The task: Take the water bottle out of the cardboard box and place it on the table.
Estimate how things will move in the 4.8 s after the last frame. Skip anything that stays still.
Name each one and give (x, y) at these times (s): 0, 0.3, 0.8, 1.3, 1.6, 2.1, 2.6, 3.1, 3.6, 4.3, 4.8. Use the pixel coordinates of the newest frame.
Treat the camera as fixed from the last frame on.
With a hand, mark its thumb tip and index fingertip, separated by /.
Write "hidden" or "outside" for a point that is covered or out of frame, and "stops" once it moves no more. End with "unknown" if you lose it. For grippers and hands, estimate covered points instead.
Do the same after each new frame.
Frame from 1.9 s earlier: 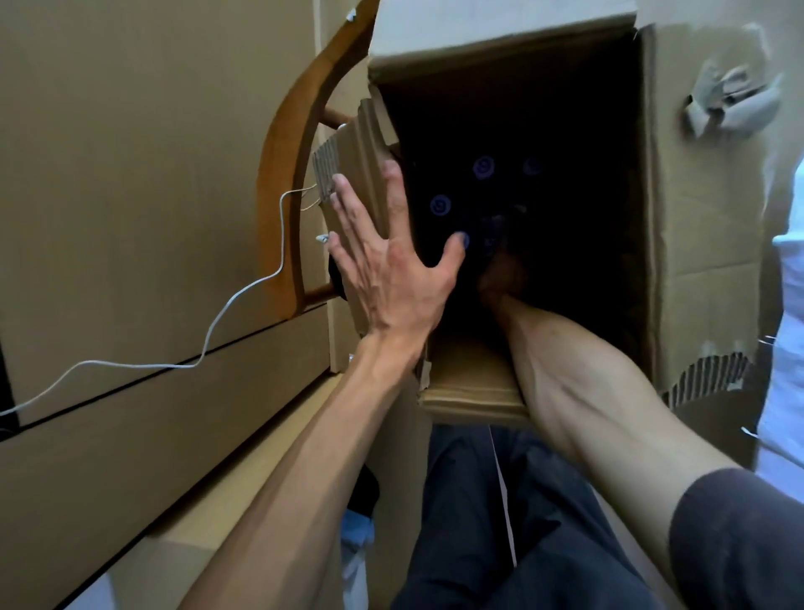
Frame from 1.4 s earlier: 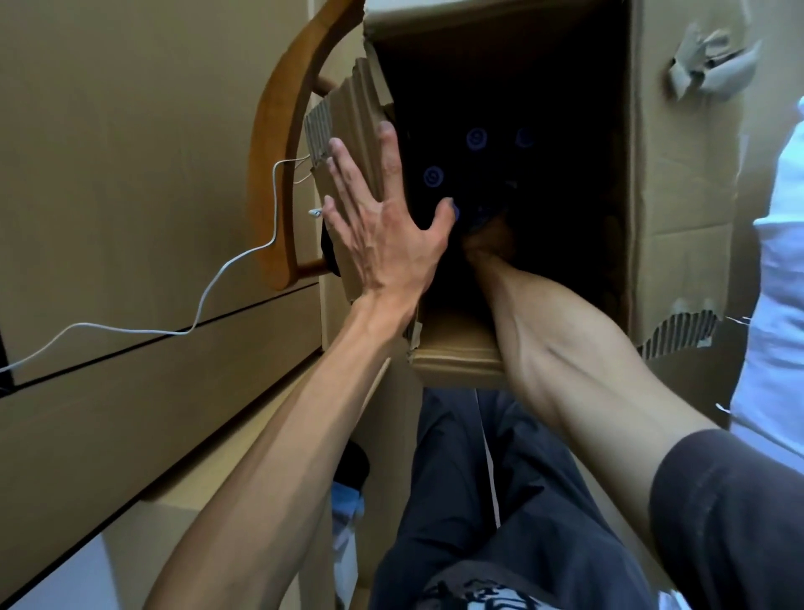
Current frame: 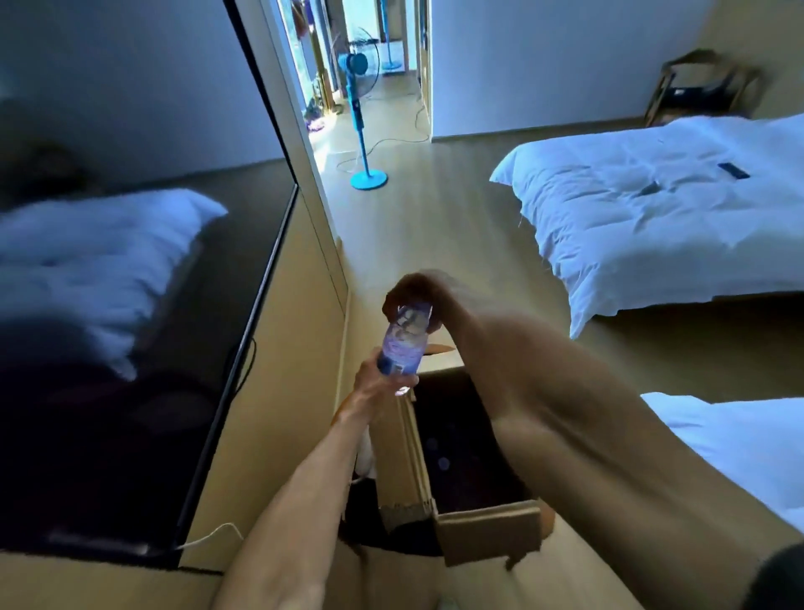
clear water bottle with blue label: (404, 342) (322, 335) (221, 510) hidden hidden hidden hidden hidden hidden hidden hidden
left hand: (418, 380)/(401, 355) (357, 359)/(343, 340) (229, 568)/(254, 518) outside unknown
right hand: (395, 315)/(398, 317) (267, 286)/(278, 282) (104, 451)/(153, 441) unknown

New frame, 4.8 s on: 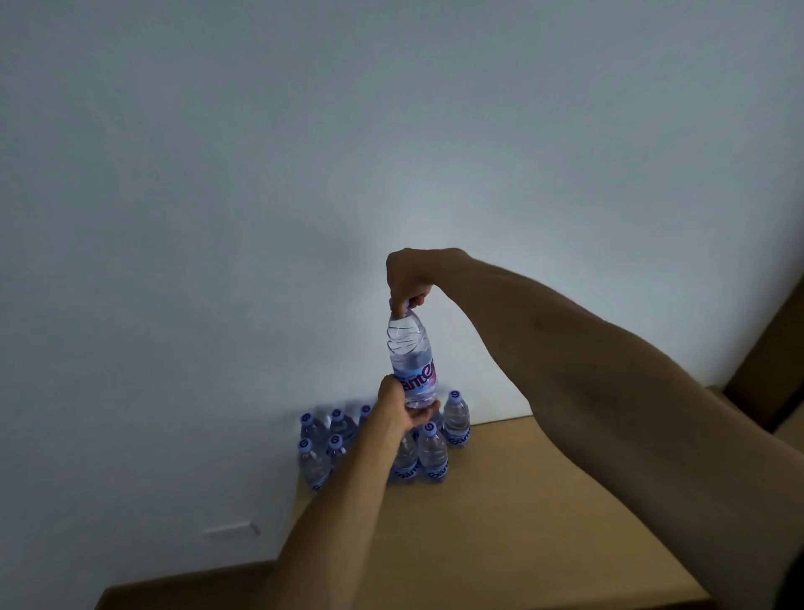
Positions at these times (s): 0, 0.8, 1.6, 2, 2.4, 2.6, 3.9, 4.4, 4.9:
clear water bottle with blue label: (412, 358) (438, 393) (459, 421) (458, 437) (458, 437) (459, 438) (459, 431) stops
left hand: (411, 380)/(429, 384) (419, 407)/(415, 393) (431, 432)/(421, 402) (420, 442)/(409, 405) (429, 445)/(420, 412) (426, 437)/(427, 419) (372, 458)/(367, 421) (377, 453)/(373, 417) (368, 443)/(370, 423)
right hand: (400, 321)/(408, 311) (437, 376)/(447, 364) (465, 410)/(462, 402) (459, 420)/(453, 411) (455, 421)/(451, 408) (456, 420)/(452, 409) (421, 422)/(417, 414) (406, 437)/(401, 420) (398, 425)/(392, 426)

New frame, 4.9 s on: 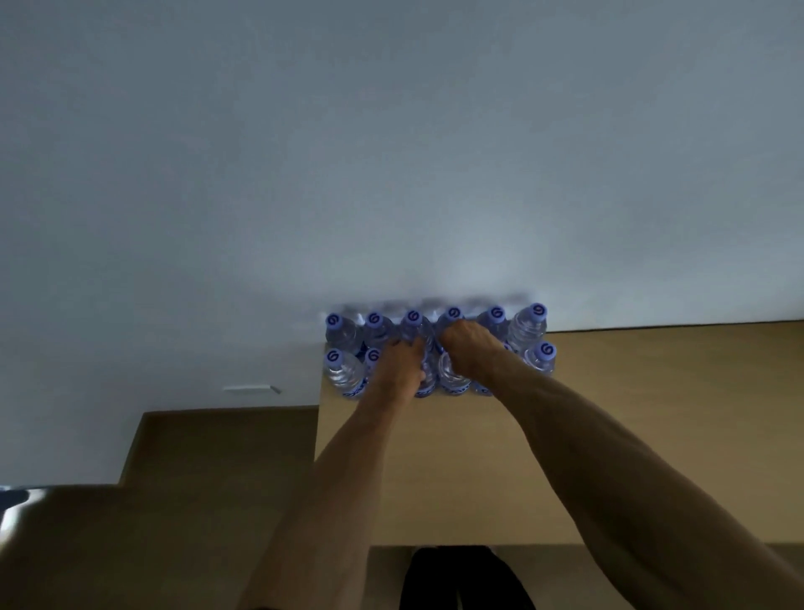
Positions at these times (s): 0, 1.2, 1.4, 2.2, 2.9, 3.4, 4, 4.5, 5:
left hand: (418, 363)/(420, 337) (376, 338)/(344, 315) (383, 334)/(349, 310) (394, 328)/(352, 303) (402, 322)/(354, 305) (381, 318)/(331, 302) (378, 323)/(335, 307) (404, 331)/(356, 309) (402, 334)/(359, 312)
right hand: (461, 347)/(450, 344) (469, 332)/(485, 308) (465, 327)/(484, 303) (461, 313)/(495, 303) (460, 308)/(506, 298) (475, 309)/(531, 301) (473, 306)/(533, 304) (438, 317)/(484, 303) (439, 318)/(476, 301)

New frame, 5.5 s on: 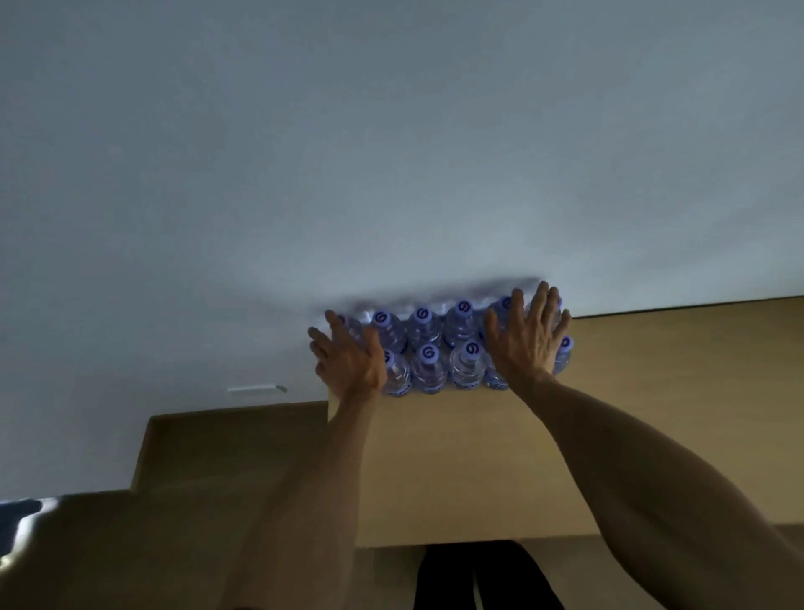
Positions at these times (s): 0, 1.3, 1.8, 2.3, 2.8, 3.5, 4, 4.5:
left hand: (367, 329)/(328, 317) (465, 384)/(433, 396) (519, 380)/(485, 387) (550, 389)/(546, 377) (380, 414)/(374, 413) (334, 321)/(353, 328) (341, 298)/(339, 313) (434, 308)/(426, 297)
right hand: (491, 312)/(522, 295) (503, 310)/(538, 291) (511, 307)/(541, 291) (538, 306)/(557, 291) (559, 299)/(566, 312) (562, 309)/(539, 325) (541, 294)/(556, 288) (532, 312)/(544, 295)

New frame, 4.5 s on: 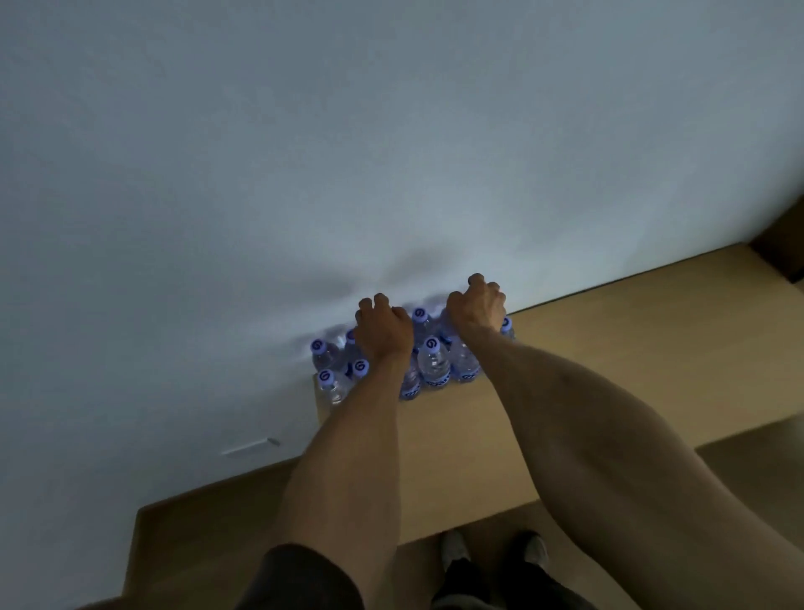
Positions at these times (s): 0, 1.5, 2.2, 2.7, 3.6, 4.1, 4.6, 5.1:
left hand: (390, 312)/(383, 306) outside outside outside outside outside outside outside
right hand: (464, 298)/(473, 285) outside outside outside outside outside outside outside

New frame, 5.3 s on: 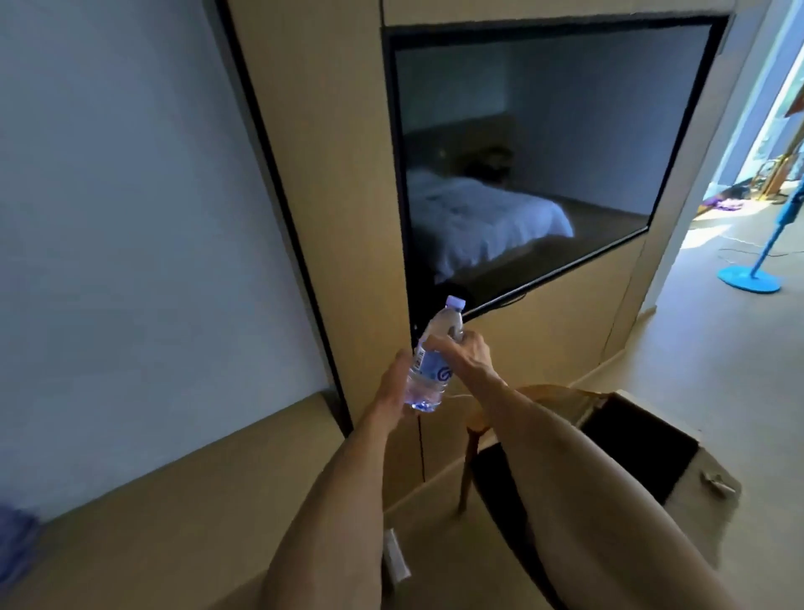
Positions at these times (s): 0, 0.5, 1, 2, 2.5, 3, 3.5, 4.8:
clear water bottle with blue label: (435, 357) (27, 506) outside outside outside outside outside outside
left hand: (416, 352)/(431, 366) (87, 482)/(121, 506) outside outside outside outside outside (139, 449)/(142, 437)
right hand: (426, 342)/(438, 353) (70, 395)/(96, 398) outside outside outside outside outside (185, 452)/(191, 445)

